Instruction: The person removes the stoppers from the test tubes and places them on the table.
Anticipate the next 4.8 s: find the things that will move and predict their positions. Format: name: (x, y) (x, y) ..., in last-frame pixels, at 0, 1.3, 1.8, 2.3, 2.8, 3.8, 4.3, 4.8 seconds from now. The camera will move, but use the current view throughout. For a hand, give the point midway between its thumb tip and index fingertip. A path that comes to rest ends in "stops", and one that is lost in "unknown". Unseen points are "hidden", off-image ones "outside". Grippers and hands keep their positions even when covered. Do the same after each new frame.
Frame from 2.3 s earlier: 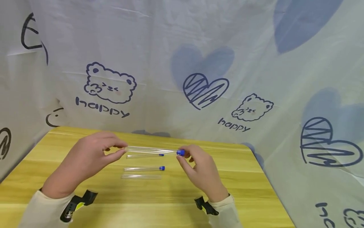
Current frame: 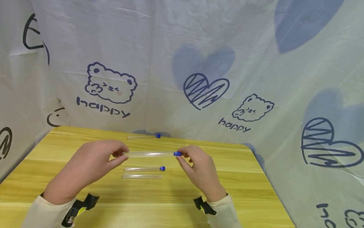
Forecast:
blue stopper: (177, 154) (178, 154) (178, 153) (178, 153) (178, 154) (179, 156) (184, 150) (183, 151)

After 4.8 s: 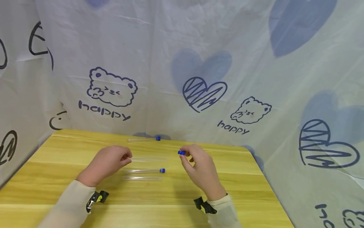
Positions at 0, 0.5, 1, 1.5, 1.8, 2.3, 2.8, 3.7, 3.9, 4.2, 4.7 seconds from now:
left hand: (133, 158) (134, 159) (133, 162) (133, 163) (133, 163) (133, 148) (127, 149) (126, 151) (126, 151) (128, 152) (128, 154)

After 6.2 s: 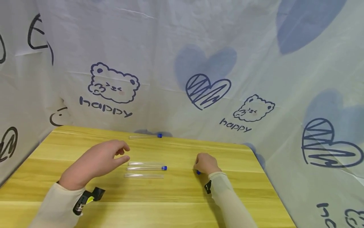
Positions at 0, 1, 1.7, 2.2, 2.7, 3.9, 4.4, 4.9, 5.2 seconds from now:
left hand: (132, 154) (129, 152) (132, 154) (131, 154) (132, 157) (132, 160) (129, 165) stops
right hand: (194, 164) (177, 161) (179, 159) stops

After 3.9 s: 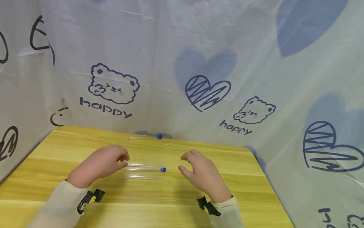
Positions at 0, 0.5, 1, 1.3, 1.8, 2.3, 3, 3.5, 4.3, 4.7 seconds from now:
clear test tube: (144, 170) (145, 170) (144, 169) (144, 168) (148, 164) (151, 152) stops
blue stopper: (163, 170) (163, 170) (164, 169) (163, 169) (169, 165) (176, 153) (179, 154) stops
left hand: (131, 160) (128, 166) (129, 167) (130, 167) (134, 161) (130, 151) (130, 150) (133, 150) (133, 153) (133, 153)
right hand: (178, 162) (177, 163) (178, 163) (178, 162) (179, 162) (179, 151) (176, 153) stops

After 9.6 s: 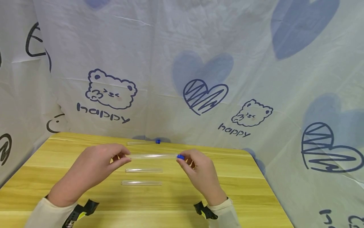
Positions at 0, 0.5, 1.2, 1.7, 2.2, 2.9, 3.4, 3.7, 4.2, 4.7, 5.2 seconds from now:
clear test tube: (153, 156) (146, 149) (148, 151) (150, 151) (142, 154) (143, 165) (144, 168) stops
blue stopper: (181, 157) (186, 153) (187, 154) (188, 152) (187, 154) (184, 155) stops
left hand: (132, 157) (124, 150) (126, 151) (128, 152) (125, 156) (127, 162) (129, 164) (130, 164) (129, 158) (128, 151) (129, 154)
right hand: (177, 156) (183, 152) (184, 151) (183, 151) (183, 153) (181, 154) stops

